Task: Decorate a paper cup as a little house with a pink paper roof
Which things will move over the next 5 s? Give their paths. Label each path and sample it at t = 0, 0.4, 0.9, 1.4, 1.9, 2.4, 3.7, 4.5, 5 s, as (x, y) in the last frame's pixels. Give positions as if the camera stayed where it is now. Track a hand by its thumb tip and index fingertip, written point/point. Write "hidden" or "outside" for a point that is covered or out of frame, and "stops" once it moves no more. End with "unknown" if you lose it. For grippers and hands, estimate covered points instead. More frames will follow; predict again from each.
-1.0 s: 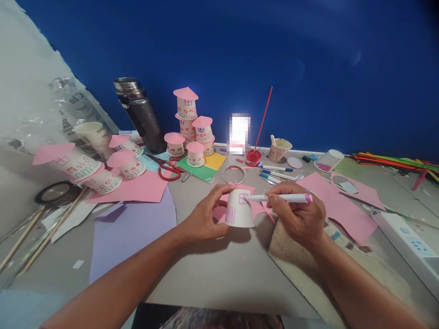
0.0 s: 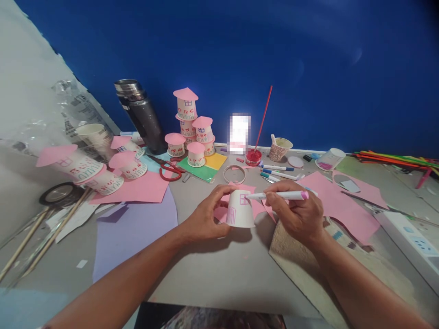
white paper cup with drawn door and windows: (241, 208) (239, 203) (234, 206) (238, 195) (228, 195) (227, 193) (233, 204) stops
white marker with pink tip: (277, 196) (278, 187) (250, 190) (260, 180) (280, 175) (289, 156) (265, 194) (268, 191) (269, 191)
left hand: (234, 227)/(241, 191) (234, 223)/(236, 184) (235, 225)/(233, 181) (236, 218)/(232, 179) (233, 211)/(226, 180) (231, 210)/(225, 180) (226, 219)/(235, 187) stops
right hand: (270, 191)/(265, 199) (264, 188)/(261, 179) (242, 226)/(238, 188) (252, 212)/(253, 174) (282, 172)/(270, 172) (289, 148)/(284, 159) (251, 193)/(249, 196) (256, 188)/(253, 196) (257, 187)/(256, 194)

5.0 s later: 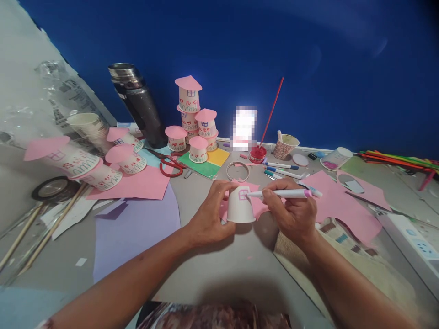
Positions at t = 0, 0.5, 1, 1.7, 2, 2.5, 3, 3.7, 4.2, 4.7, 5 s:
white marker with pink tip: (280, 194) (280, 191) (284, 191) (281, 192) (279, 195) (281, 194) (281, 195) (283, 182) (278, 189) (276, 196) (273, 196)
right hand: (267, 189)/(264, 197) (269, 187)/(267, 196) (271, 186)/(269, 196) (268, 188)/(266, 195) (267, 191)/(266, 200) (268, 190)/(266, 197) (268, 192)/(266, 200) (271, 179)/(267, 183) (267, 185)/(264, 191) (263, 193)/(259, 198) (261, 193)/(257, 197)

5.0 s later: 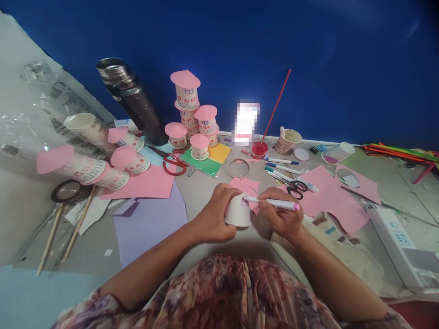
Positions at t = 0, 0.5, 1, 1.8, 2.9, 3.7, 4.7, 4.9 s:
white paper cup with drawn door and windows: (239, 210) (238, 211) (238, 211) (239, 212) (238, 196) (231, 188) (234, 187) (237, 197)
white marker with pink tip: (272, 203) (271, 202) (269, 201) (270, 201) (291, 173) (316, 173) (327, 178) (332, 177)
left hand: (231, 225)/(244, 195) (231, 225)/(244, 196) (231, 226)/(244, 198) (232, 226)/(245, 198) (234, 213)/(235, 185) (239, 202)/(227, 176) (233, 199)/(238, 183) (243, 206)/(245, 189)
right hand: (261, 200)/(257, 203) (260, 198)/(256, 204) (259, 198)/(256, 205) (260, 197)/(256, 205) (290, 163)/(282, 173) (293, 172)/(290, 166) (320, 171)/(308, 182) (321, 169)/(309, 178)

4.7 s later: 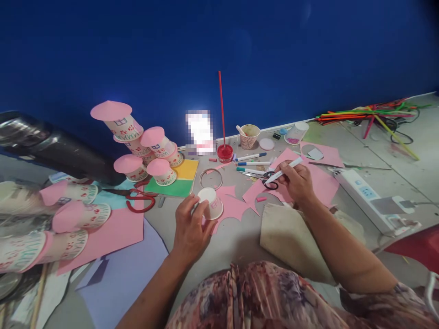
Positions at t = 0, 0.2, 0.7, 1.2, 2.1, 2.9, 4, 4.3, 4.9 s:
white paper cup with drawn door and windows: (210, 203) (212, 215) (210, 211) (210, 211) (210, 211) (206, 202) (208, 209) stops
white marker with pink tip: (283, 170) (287, 167) (305, 168) (319, 197) (300, 210) (255, 185) (233, 195) stops
pink marker cap: (261, 199) (261, 199) (258, 201) (254, 203) (256, 213) (238, 172) (225, 181) stops
white marker with teal tip: (254, 172) (254, 172) (254, 172) (254, 172) (254, 172) (254, 172) (250, 168) (240, 217) (247, 236)
teal marker cap: (241, 169) (241, 169) (241, 169) (241, 169) (241, 169) (241, 169) (238, 167) (221, 228) (212, 275)
left hand: (212, 216)/(208, 201) (220, 222)/(212, 209) (264, 197)/(269, 195) (259, 202)/(252, 208) (261, 209)/(256, 216) (208, 216)/(197, 196) (214, 221)/(205, 204) (221, 232)/(225, 220) (227, 257)/(221, 280)
right hand: (280, 161)/(276, 173) (280, 159)/(276, 169) (290, 156)/(283, 166) (294, 185)/(284, 189) (273, 203)/(271, 210) (252, 184)/(244, 177) (254, 171)/(253, 171) (242, 217)/(241, 215) (235, 246)/(231, 252)

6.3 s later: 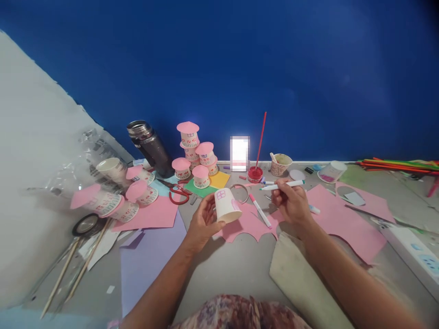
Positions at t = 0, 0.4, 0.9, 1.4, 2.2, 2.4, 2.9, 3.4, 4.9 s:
white paper cup with drawn door and windows: (227, 206) (225, 205) (231, 211) (232, 213) (229, 213) (231, 214) stops
white marker with teal tip: (283, 186) (272, 183) (256, 192) (244, 203) (264, 223) (261, 223) (258, 225) (257, 224) (266, 220)
left hand: (228, 220)/(218, 194) (226, 221)/(216, 194) (229, 227)/(226, 196) (230, 232)/(223, 196) (230, 229)/(224, 200) (233, 231)/(227, 201) (233, 233)/(228, 202) (233, 234)/(229, 202) (237, 235)/(230, 202)
right hand: (277, 180)/(280, 188) (272, 172)/(272, 179) (249, 214)/(245, 184) (236, 232)/(233, 199) (256, 225)/(250, 220) (253, 223)/(250, 223) (250, 225)/(248, 227) (250, 225)/(249, 227) (258, 222)/(255, 221)

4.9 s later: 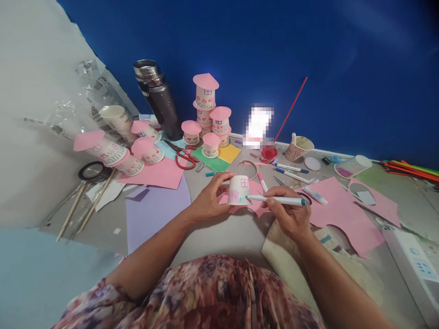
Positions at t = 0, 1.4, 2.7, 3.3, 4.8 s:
white marker with teal tip: (277, 199) (280, 198) (270, 181) (267, 189) (272, 201)
right hand: (266, 199)/(263, 198) (271, 197)/(266, 200) (251, 207)/(260, 174) (255, 206)/(253, 184) (263, 200)/(260, 204)

